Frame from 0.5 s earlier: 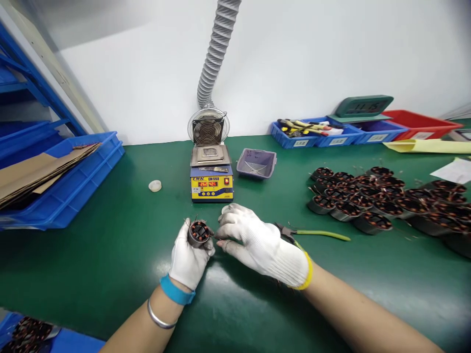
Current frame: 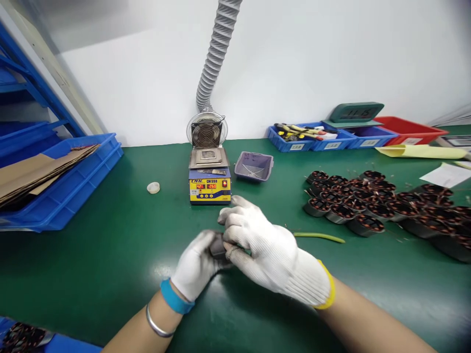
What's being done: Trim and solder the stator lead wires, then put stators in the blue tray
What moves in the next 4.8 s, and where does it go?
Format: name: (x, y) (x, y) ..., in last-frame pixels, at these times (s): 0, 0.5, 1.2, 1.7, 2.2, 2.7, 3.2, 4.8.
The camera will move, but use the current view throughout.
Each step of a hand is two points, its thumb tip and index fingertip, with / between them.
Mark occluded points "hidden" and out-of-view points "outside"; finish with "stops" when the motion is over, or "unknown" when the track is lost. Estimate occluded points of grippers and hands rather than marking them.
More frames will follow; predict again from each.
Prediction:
black stator with copper windings: (219, 247) (212, 235) (209, 237) (248, 210) (248, 202) (244, 193) (213, 138) outside
left hand: (211, 229)/(215, 240) (223, 239)/(209, 230) (195, 223)/(205, 222) (195, 221)/(206, 226) (208, 229)/(217, 234) (218, 233)/(221, 232) (232, 241)/(230, 236) outside
right hand: (227, 243)/(228, 249) (237, 228)/(238, 235) (219, 247)/(203, 224) (247, 222)/(241, 203) (248, 212)/(241, 195) (242, 198)/(237, 193) (213, 146)/(211, 143) unknown

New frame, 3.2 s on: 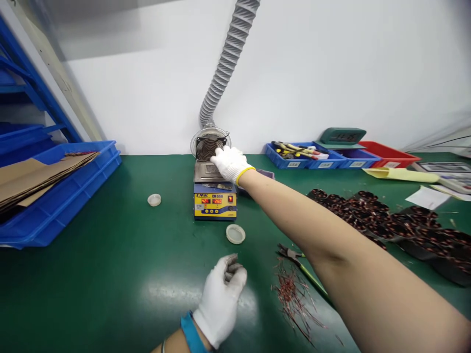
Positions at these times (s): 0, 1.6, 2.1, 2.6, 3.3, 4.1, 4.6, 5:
black stator with copper windings: (219, 153) outside hidden hidden hidden hidden hidden hidden
black stator with copper windings: hidden hidden hidden hidden (216, 261) (218, 265) (245, 293) (241, 272)
left hand: (246, 265)/(240, 258) outside unknown

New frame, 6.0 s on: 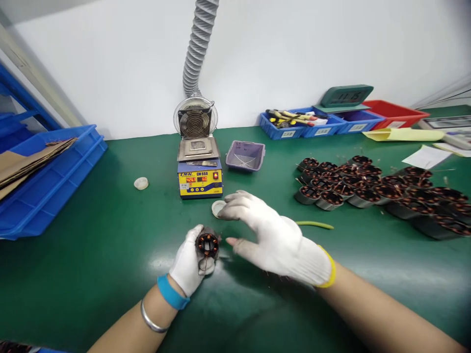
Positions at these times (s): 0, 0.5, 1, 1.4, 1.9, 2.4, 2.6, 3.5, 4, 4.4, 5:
black stator with copper windings: (208, 246) (213, 258) (221, 265) (208, 251) (218, 271) (213, 266) (216, 268) (220, 260) (218, 252) (212, 246) (210, 244)
left hand: (199, 224)/(212, 239) (190, 220)/(192, 235) (205, 222)/(222, 242) (190, 218)/(218, 236) (213, 230)/(227, 264) (211, 230)/(223, 262) (214, 231)/(227, 262) (225, 242)/(226, 240) (218, 250)/(224, 235) (215, 245)/(217, 243) (215, 241)/(217, 242)
right hand: (231, 235)/(221, 217) (226, 240)/(223, 243) (232, 244)/(231, 251) (238, 223)/(232, 218) (225, 248)/(219, 252) (228, 257)/(211, 236) (226, 251)/(219, 248) (234, 237)/(229, 239) (232, 246)/(229, 247) (231, 240)/(227, 241) (229, 238)/(220, 234)

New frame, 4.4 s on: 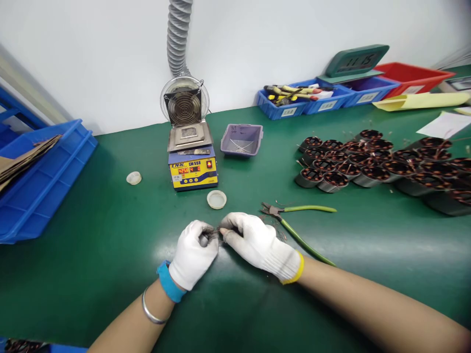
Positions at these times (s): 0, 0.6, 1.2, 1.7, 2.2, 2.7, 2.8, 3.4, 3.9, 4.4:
left hand: (210, 237)/(212, 235) (209, 233)/(211, 234) (205, 231)/(210, 229) (203, 228)/(208, 226) (202, 229)/(207, 227) (209, 233)/(209, 237) (210, 234)/(210, 238) (211, 240)/(215, 242) (211, 240)/(213, 243) (210, 240)/(211, 244)
right hand: (225, 231)/(222, 232) (224, 229)/(215, 226) (217, 227)/(214, 225) (222, 233)/(210, 219) (220, 240)/(207, 222) (218, 228)/(206, 226) (218, 231)/(208, 230) (224, 236)/(223, 237) (223, 236)/(218, 236) (225, 238)/(213, 234)

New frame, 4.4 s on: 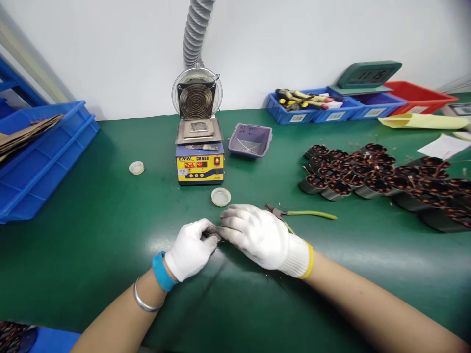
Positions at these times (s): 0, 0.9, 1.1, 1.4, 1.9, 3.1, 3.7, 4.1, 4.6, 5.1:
black stator with copper windings: (210, 236) (225, 248) (212, 242) (215, 243) (213, 243) (208, 242) (216, 246) (222, 234) (211, 240) (222, 233)
left hand: (214, 236)/(216, 240) (215, 244)/(219, 247) (217, 242)/(219, 244) (215, 242)/(218, 247) (218, 245)/(217, 251) (203, 213)/(217, 229) (189, 207)/(190, 234) (191, 207)/(206, 229) (207, 214)/(223, 229) unknown
right hand: (231, 235)/(218, 230) (227, 240)/(226, 244) (230, 238)/(224, 234) (227, 238)/(223, 242) (229, 243)/(221, 243) (215, 251)/(211, 224) (233, 240)/(231, 249) (244, 233)/(241, 245) (248, 205)/(249, 212) (224, 241)/(218, 214)

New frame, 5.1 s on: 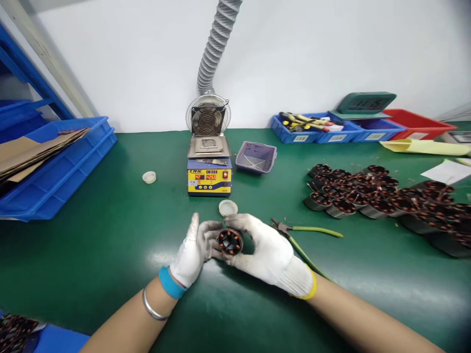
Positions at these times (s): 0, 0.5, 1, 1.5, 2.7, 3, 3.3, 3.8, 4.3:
black stator with copper windings: (230, 242) (243, 226) (241, 228) (244, 223) (243, 203) (242, 197) (229, 162) (212, 117) (221, 117)
right hand: (232, 251)/(226, 224) (243, 236)/(242, 211) (242, 237)/(241, 211) (243, 231)/(244, 207) (237, 199)/(237, 200) (236, 193)/(239, 198) unknown

